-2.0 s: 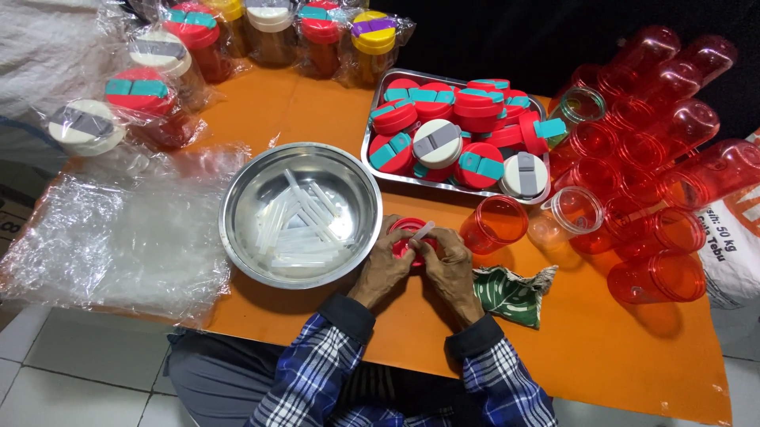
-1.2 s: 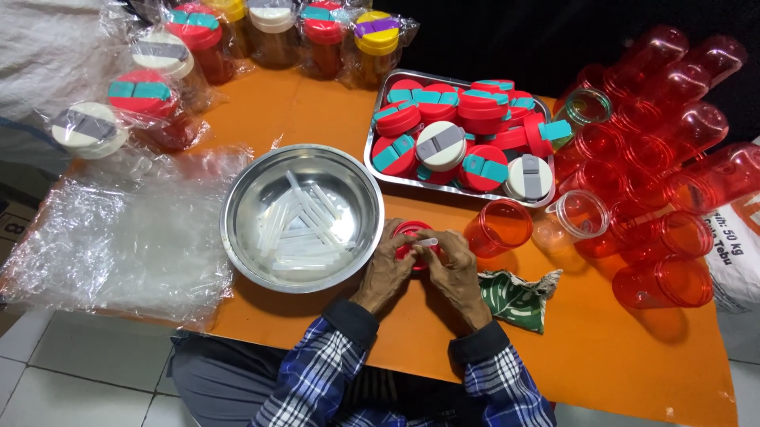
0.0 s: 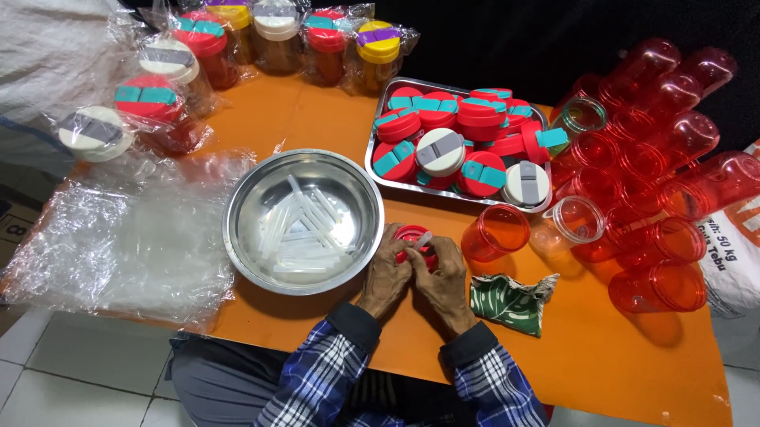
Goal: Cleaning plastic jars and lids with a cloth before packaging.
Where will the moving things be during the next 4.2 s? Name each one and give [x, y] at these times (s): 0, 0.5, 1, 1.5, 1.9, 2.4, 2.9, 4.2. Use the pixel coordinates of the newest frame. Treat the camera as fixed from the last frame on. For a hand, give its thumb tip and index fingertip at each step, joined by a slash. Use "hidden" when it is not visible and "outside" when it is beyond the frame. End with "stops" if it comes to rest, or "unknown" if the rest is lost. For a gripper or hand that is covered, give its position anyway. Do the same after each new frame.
red lid with teal flaps: [413, 244] [413, 245] [415, 246] [414, 250] [415, 262] [416, 272] [424, 284] [411, 301]
translucent plastic straw: [422, 242] [421, 244] [422, 243] [421, 244] [420, 256] [423, 262] [426, 258] [443, 260]
green and white leaf-print cloth: [511, 302] [511, 302] [511, 302] [511, 302] [511, 302] [510, 302] [483, 307] [429, 279]
left hand: [413, 257]/[418, 249] [411, 256]/[415, 250] [411, 256]/[417, 250] [413, 256]/[415, 246] [423, 287]/[411, 238] [431, 297]/[405, 246] [433, 308]/[412, 259] [394, 292]/[409, 266]
right hand: [407, 249]/[419, 245] [415, 248]/[420, 247] [413, 246]/[419, 250] [414, 251]/[423, 242] [430, 260]/[423, 250] [480, 308]/[515, 282] [486, 324]/[480, 310] [454, 306]/[434, 291]

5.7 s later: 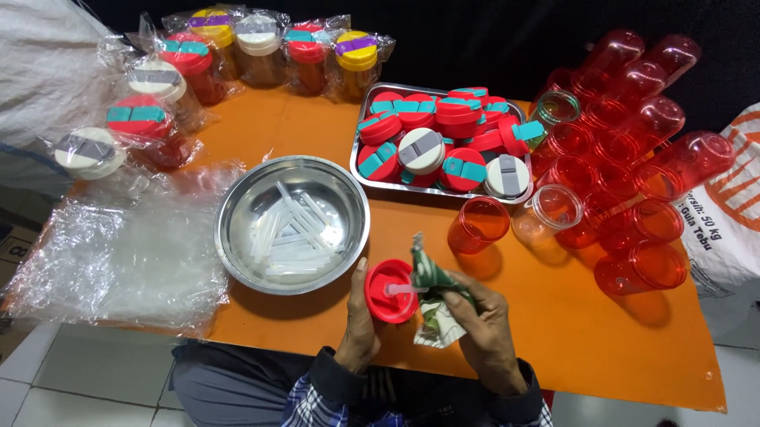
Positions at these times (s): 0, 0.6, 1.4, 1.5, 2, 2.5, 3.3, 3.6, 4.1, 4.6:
red lid with teal flaps: [391, 292] [387, 275] [386, 278] [389, 280] [395, 285] [392, 298] [394, 271] [379, 265] [395, 204] [438, 211]
translucent plastic straw: [406, 289] [411, 262] [433, 251] [436, 250] [425, 270] [413, 292] [417, 259] [411, 260] [425, 228] hidden
green and white leaf-print cloth: [436, 299] [454, 268] [417, 261] [411, 261] [435, 276] [424, 293] [510, 279] [530, 298] stops
red transparent plastic jar: [479, 225] [479, 225] [479, 225] [479, 225] [479, 225] [479, 225] [479, 225] [477, 228] [431, 236] [436, 242]
left hand: [356, 265]/[394, 269] [363, 268]/[383, 255] [380, 277]/[380, 255] [384, 281]/[381, 255] [390, 293]/[386, 261] [369, 264]/[408, 270] [366, 260]/[392, 254] [360, 266]/[365, 236] [424, 227]/[390, 169] [454, 235]/[444, 182]
right hand: [448, 297]/[441, 272] [474, 296]/[469, 266] [433, 293]/[411, 280] [427, 285]/[408, 271] [442, 271]/[431, 257] [428, 290]/[411, 273] [501, 263]/[536, 243] [454, 239]/[504, 200] [408, 253]/[453, 211] [412, 246]/[451, 210]

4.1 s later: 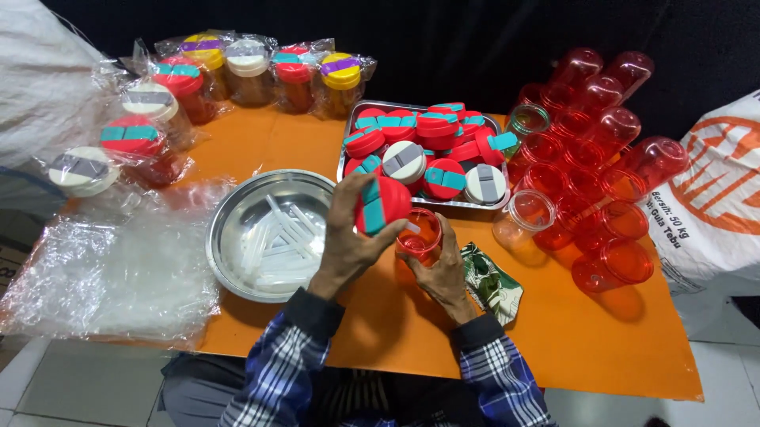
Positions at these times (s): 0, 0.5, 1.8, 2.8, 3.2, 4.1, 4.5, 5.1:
red lid with teal flaps: [382, 206] [423, 213] [420, 218] stops
red transparent plastic jar: [418, 238] [424, 245] [407, 238] stops
left hand: [410, 227]/[376, 174] [440, 236]/[428, 186] [435, 246]/[403, 199] [433, 245]/[400, 202] [433, 245]/[400, 201] [438, 244]/[402, 205] stops
right hand: [397, 256]/[439, 214] [401, 251]/[438, 214] [408, 230]/[439, 190] [403, 241]/[408, 193] [409, 247]/[409, 192] [422, 247]/[402, 200] [403, 247]/[418, 198] [412, 248]/[411, 193]

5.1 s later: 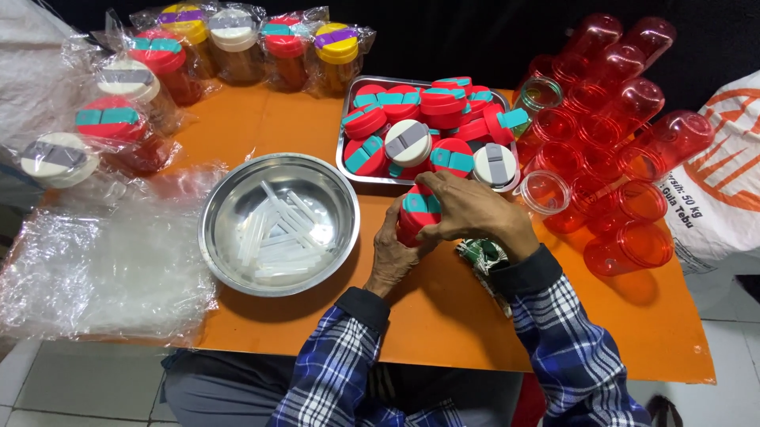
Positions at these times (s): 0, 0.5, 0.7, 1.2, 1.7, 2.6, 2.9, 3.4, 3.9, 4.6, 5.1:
left hand: [444, 237]/[409, 194] [440, 237]/[407, 195] [440, 237]/[405, 196] [443, 240]/[402, 195] [442, 242]/[404, 194] [439, 241]/[400, 195] [440, 242]/[400, 195] [438, 241]/[396, 196] [435, 243]/[397, 200] [416, 236]/[395, 201] [422, 240]/[396, 203]
right hand: [419, 239]/[416, 180] [398, 225]/[441, 197] [402, 235]/[411, 165] [404, 215]/[436, 194] [407, 239]/[428, 188] [411, 254]/[419, 165] [418, 248]/[435, 165] [413, 240]/[451, 170] [408, 240]/[455, 182] [397, 239]/[446, 196] [396, 239]/[443, 200]

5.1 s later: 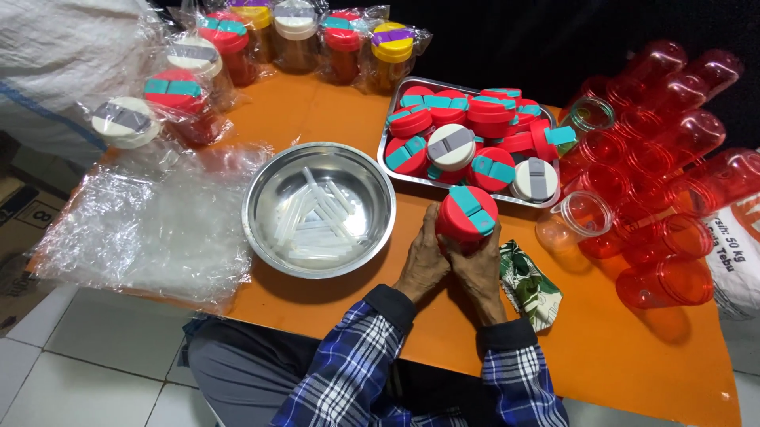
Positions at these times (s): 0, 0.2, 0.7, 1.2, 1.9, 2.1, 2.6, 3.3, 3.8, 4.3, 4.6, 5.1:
clear plastic bag: hidden hidden hidden [191, 226] [208, 203] [272, 201] [339, 242] [392, 267] [409, 292] [431, 313] [424, 311] [418, 308]
left hand: [456, 243]/[435, 203] [440, 265]/[429, 226] [341, 312]/[345, 308] [212, 239]/[187, 229] [260, 242]/[265, 227] [323, 259]/[300, 229] [312, 203]/[303, 199] [324, 219]/[321, 217] [349, 223]/[296, 190] [449, 259]/[446, 264] [435, 239]/[426, 241] [414, 231]/[408, 235]
right hand: [432, 238]/[484, 206] [441, 256]/[484, 220] [372, 288]/[374, 276] [236, 277]/[221, 258] [261, 238]/[270, 204] [333, 214]/[318, 205] [400, 251]/[392, 243] [466, 258]/[448, 259] [464, 275]/[461, 273] [472, 266]/[455, 245] [460, 274]/[451, 266] [451, 295]/[454, 299]

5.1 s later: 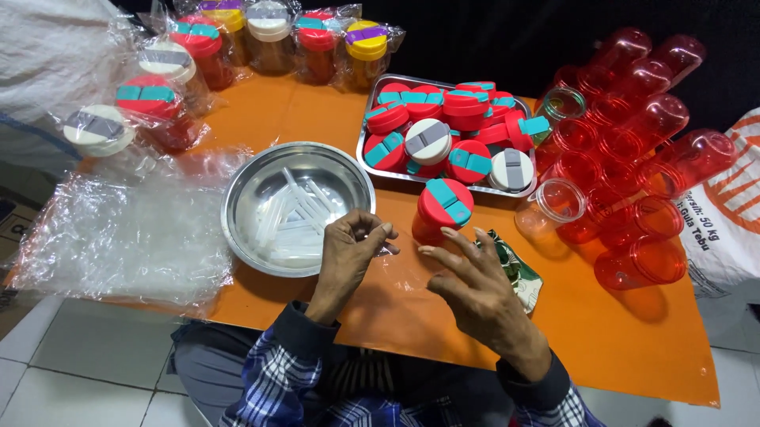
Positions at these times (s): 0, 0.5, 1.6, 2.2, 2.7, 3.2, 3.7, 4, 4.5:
red lid with teal flaps: [446, 203] [446, 203] [446, 203] [446, 203] [468, 192] [460, 196] [471, 182] [466, 191] [454, 197]
clear plastic bag: [398, 299] [397, 299] [409, 303] [403, 305] [398, 299] [393, 299] [393, 301] [401, 305] [405, 321]
left hand: [391, 224]/[386, 229] [394, 225]/[391, 231] [415, 273]/[421, 248] [407, 276]/[399, 277] [402, 270]/[392, 269] [424, 275]/[409, 265] [441, 265]/[423, 258] [440, 260]/[405, 214] [438, 276]/[377, 185]
right hand: [429, 284]/[432, 288] [432, 292]/[433, 283] [446, 265]/[437, 278] [446, 225]/[467, 192] [435, 206]/[476, 165] [436, 220]/[464, 155] [447, 197]/[472, 155] [446, 205]/[465, 160] [435, 217]/[447, 164]

